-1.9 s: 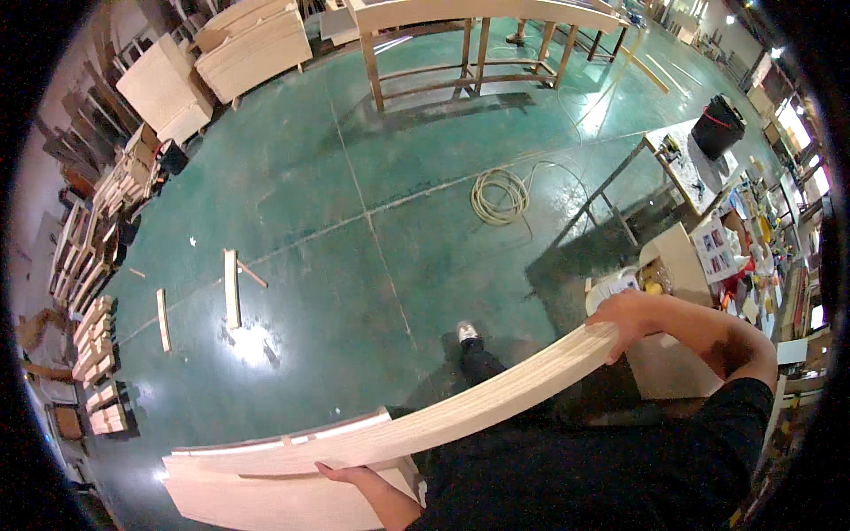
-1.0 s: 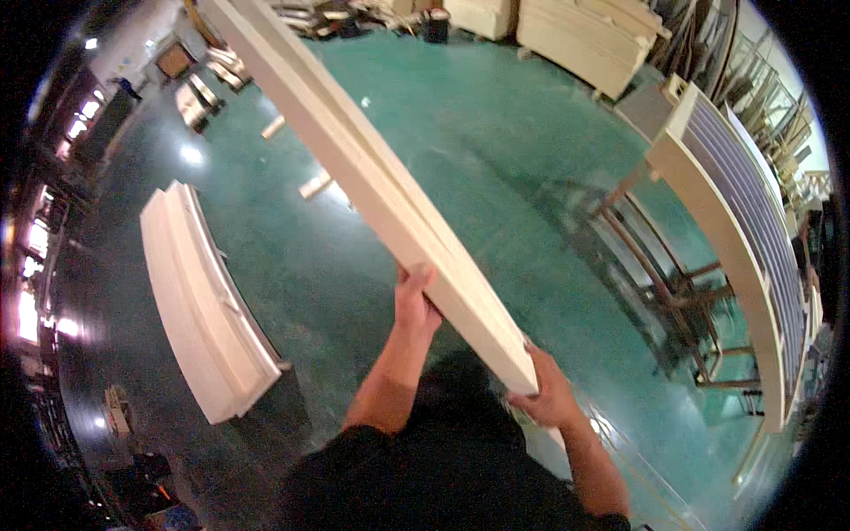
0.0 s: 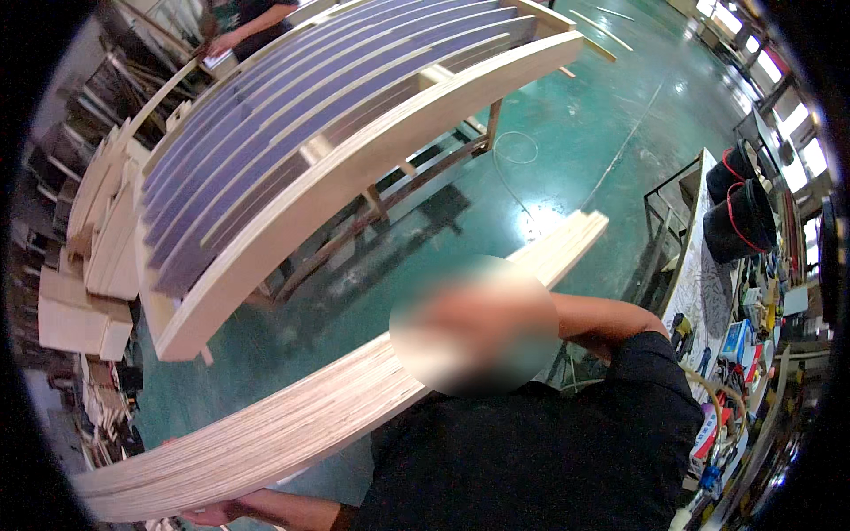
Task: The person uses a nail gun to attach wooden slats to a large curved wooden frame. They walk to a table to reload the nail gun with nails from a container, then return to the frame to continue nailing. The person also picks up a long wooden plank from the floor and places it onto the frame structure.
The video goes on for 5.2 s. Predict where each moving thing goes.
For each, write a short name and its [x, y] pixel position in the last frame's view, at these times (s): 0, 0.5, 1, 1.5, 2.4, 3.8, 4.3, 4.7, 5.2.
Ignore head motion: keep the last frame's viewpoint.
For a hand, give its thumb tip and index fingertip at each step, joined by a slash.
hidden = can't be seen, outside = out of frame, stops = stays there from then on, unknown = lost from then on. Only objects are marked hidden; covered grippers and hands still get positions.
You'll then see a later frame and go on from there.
bundle of long plywood planks: [365, 392] [355, 202] [407, 152] [405, 150] [417, 142] [411, 125] [411, 125] [411, 125] [374, 155]
long plywood plank: hidden hidden hidden hidden hidden [326, 51] [283, 52] [278, 31] [290, 36]
left hand: [181, 494]/[163, 457] [244, 331]/[222, 266] [347, 214]/[336, 212] [360, 191]/[358, 185] [352, 187]/[350, 200] [234, 90]/[243, 97] [376, 152]/[357, 157] [404, 164]/[366, 143] [364, 194]/[339, 171]
right hand: [452, 366]/[417, 331] [567, 130]/[523, 90] [564, 91]/[522, 72] [553, 79]/[514, 65] [551, 90]/[525, 72] [391, 5]/outside [356, 1]/[355, 4] outside [490, 108]/[454, 88]

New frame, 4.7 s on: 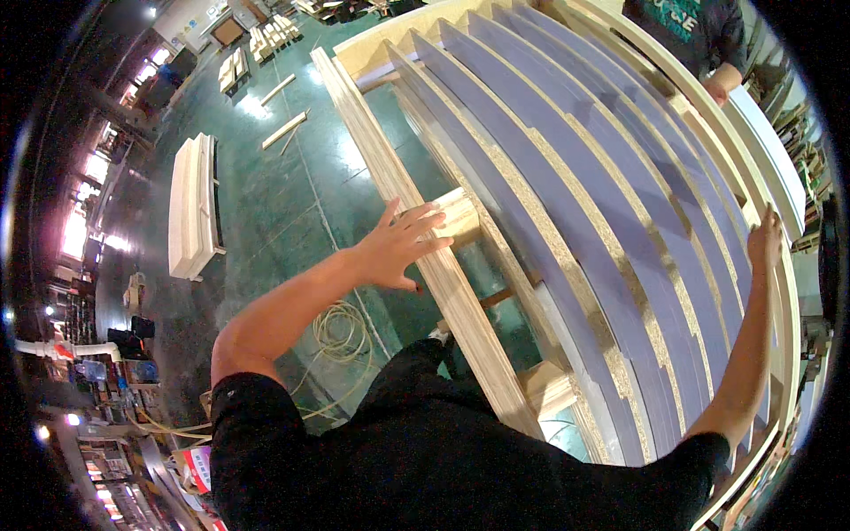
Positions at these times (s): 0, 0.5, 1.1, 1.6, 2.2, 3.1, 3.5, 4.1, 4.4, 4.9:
bundle of long plywood planks: [449, 285] [431, 248] [465, 329] [463, 338] [501, 377] [480, 386] [475, 378] [453, 320] [453, 341] [383, 405]
long plywood plank: [711, 119] [708, 139] [708, 139] [708, 139] [708, 139] [708, 139] [708, 139] [708, 139] hidden hidden
left hand: [418, 283]/[448, 241] [405, 238]/[434, 210] [405, 242]/[435, 219] [393, 236]/[426, 212] [389, 228]/[428, 208] [385, 236]/[412, 222] [382, 243]/[409, 229] [414, 263]/[434, 250] [416, 267]/[454, 261] [416, 225]/[454, 214]
right hand: [759, 228]/[770, 205] [491, 407]/[532, 370] [497, 404]/[528, 395] [485, 399]/[519, 388] outside outside outside [651, 518]/[673, 517] [449, 423]/[471, 423] [291, 336]/[292, 336]

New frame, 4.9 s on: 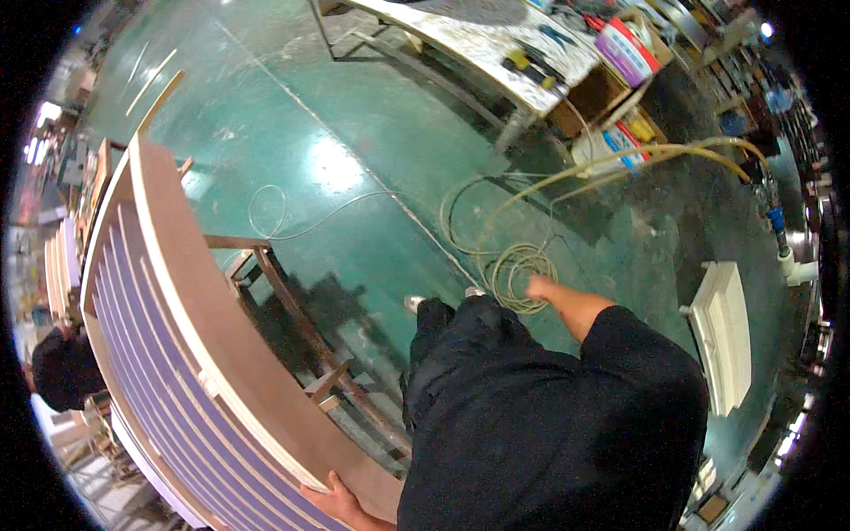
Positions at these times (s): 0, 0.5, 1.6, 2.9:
black and yellow nail gun: [534, 69] hidden [425, 144] [589, 386]
left hand: [332, 475]/[300, 481] [315, 490]/[286, 501] [338, 491]/[304, 502] outside
right hand: [530, 300]/[532, 296] [489, 184]/[488, 185] [441, 156]/[437, 146] [588, 389]/[585, 385]

